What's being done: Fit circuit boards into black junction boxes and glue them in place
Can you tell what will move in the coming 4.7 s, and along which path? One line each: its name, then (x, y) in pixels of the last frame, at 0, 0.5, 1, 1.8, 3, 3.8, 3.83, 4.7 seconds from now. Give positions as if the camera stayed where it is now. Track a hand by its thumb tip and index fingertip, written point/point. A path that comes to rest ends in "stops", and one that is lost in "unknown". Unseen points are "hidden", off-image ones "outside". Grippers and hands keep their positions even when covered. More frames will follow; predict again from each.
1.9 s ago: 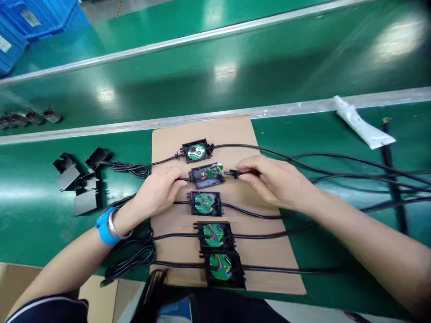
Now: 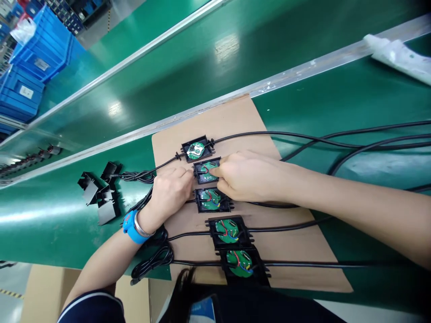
black junction box with circuit board and cables: (207, 170) (210, 170) (211, 171) (214, 172) (211, 180) stops
left hand: (190, 177)/(189, 179) (197, 178)/(202, 174) (200, 184)/(214, 182) (202, 187)/(217, 175) (173, 161)/(173, 159) (178, 154)/(177, 158) (178, 154)/(177, 158) (181, 156)/(182, 154)
right hand: (221, 177)/(222, 180) (224, 181)/(218, 176) (234, 172)/(236, 175) (233, 169)/(234, 173) (220, 144)/(215, 143) (206, 149)/(200, 153) (205, 151)/(200, 154) (205, 158)/(207, 160)

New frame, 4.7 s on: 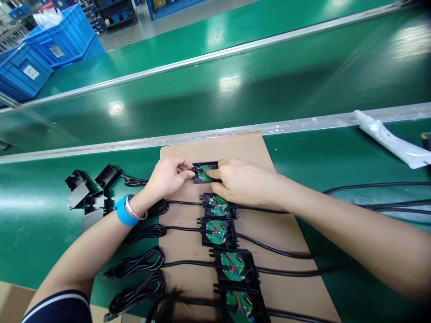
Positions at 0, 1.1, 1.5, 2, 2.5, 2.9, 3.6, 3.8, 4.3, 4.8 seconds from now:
black junction box with circuit board and cables: (205, 172) (209, 171) (209, 172) (208, 172) (212, 173) (211, 171) (210, 180) (210, 180) hidden hidden
bunch of wired black junction boxes: (235, 266) (235, 266) (235, 266) (235, 266) (235, 266) (235, 266) (235, 266) (231, 260) (222, 222) (212, 205)
left hand: (191, 174)/(191, 172) (189, 181)/(194, 179) (202, 181)/(204, 179) (199, 180)/(205, 178) (201, 183)/(211, 176) (203, 180)/(213, 171) (192, 235)/(196, 204) (164, 306)/(166, 260) (145, 222)/(145, 206) (150, 224)/(158, 175)
right hand: (217, 182)/(216, 184) (216, 183)/(209, 181) (227, 184)/(216, 174) (225, 167)/(228, 177) (222, 169)/(230, 178) (224, 170)/(223, 173) (260, 229)/(240, 206) (287, 316)/(274, 271) (260, 219)/(263, 215) (277, 223)/(257, 180)

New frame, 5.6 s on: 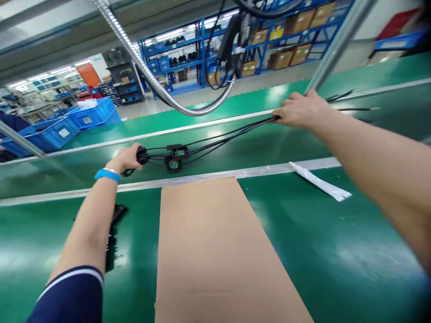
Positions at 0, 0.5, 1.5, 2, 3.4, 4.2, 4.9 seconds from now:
bunch of wired black junction boxes: (176, 157) (114, 195) (114, 195) (114, 195) (114, 195) (114, 195) hidden
black plastic junction box shell: hidden hidden (164, 279) (219, 303) (228, 300) stops
black plastic junction box shell: hidden hidden (169, 236) (215, 254) (219, 258) (223, 273) (208, 243)
black plastic junction box shell: hidden hidden (125, 242) (205, 235) (210, 238) stops
black plastic junction box shell: hidden hidden (84, 244) (84, 244) (91, 250) (193, 214) (206, 206)
black plastic junction box shell: hidden hidden (83, 231) (83, 231) (83, 231) (185, 197) (200, 188)
right hand: (266, 121)/(281, 118) (159, 200)/(152, 196) (165, 252)/(166, 255) (219, 276)/(218, 276) (219, 279)/(220, 275) (231, 294)/(229, 294) (332, 215)/(327, 207)

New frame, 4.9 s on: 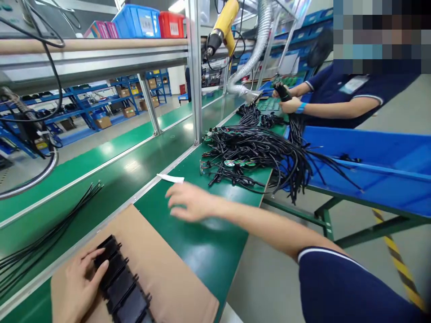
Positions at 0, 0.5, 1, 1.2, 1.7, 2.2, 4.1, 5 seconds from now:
black plastic junction box shell: (106, 250) (106, 253) (106, 257) stops
round green circuit board with cables: hidden hidden hidden hidden hidden hidden (109, 171) (99, 279)
round green circuit board with cables: hidden hidden hidden hidden hidden hidden (88, 205) outside
round green circuit board with cables: hidden hidden hidden hidden hidden hidden (60, 241) outside
round green circuit board with cables: hidden hidden hidden hidden hidden hidden (2, 303) outside
right hand: (173, 211)/(172, 206) (224, 134)/(229, 127) (232, 125)/(229, 126) (236, 168)/(246, 170) (277, 169)/(277, 154) (293, 127)/(290, 129) (17, 91)/(81, 141) unknown

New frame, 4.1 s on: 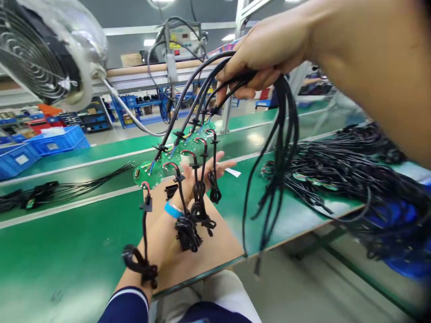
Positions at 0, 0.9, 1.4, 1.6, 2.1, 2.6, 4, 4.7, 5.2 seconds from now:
round green circuit board with cables: (207, 131) (189, 180) (185, 202) (186, 206) (178, 193) (177, 193) (174, 190) stops
round green circuit board with cables: (197, 143) (186, 192) (188, 212) (188, 212) (188, 212) (188, 212) (179, 200) stops
round green circuit board with cables: (183, 153) (182, 208) (192, 224) (192, 224) (192, 224) (192, 224) (192, 224) (193, 224) (182, 211)
round green circuit board with cables: (167, 161) (177, 232) (196, 239) stops
round green circuit board with cables: (147, 174) (171, 272) (202, 259) stops
left hand: (181, 163)/(223, 158) (112, 253)/(145, 210) (163, 237)/(160, 212) (158, 215)/(158, 221) (150, 198)/(147, 202) (148, 203)/(148, 198) (156, 210)/(155, 213) (168, 227)/(166, 223) (162, 220)/(160, 225)

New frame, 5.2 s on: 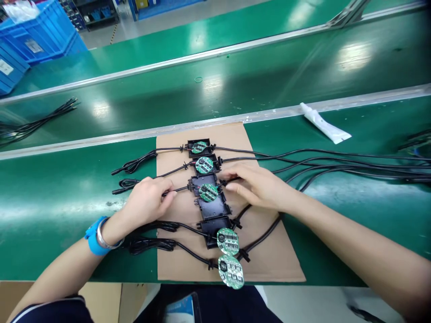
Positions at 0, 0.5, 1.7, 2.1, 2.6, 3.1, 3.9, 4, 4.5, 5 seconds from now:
round green circuit board with cables: (228, 241) (228, 241) (216, 209) (212, 204) stops
round green circuit board with cables: (231, 271) (231, 271) (231, 271) (231, 271) (228, 262) (219, 229) (214, 228) (215, 231) (215, 238) (212, 231)
left hand: (174, 194)/(171, 198) (180, 199)/(175, 198) (180, 210)/(177, 214) (178, 211)/(177, 205) (178, 242)/(179, 247) (176, 235)/(172, 239) (175, 238)/(177, 235) (174, 238)/(175, 237) (174, 246)/(173, 254) (170, 232)/(170, 233)
right hand: (227, 190)/(220, 182) (233, 187)/(227, 186) (238, 204)/(235, 210) (237, 206)/(229, 204) (255, 251)/(254, 256) (250, 226)/(249, 226) (243, 226)/(235, 223) (242, 226)/(235, 225) (240, 224)/(239, 226) (242, 228)/(242, 230)

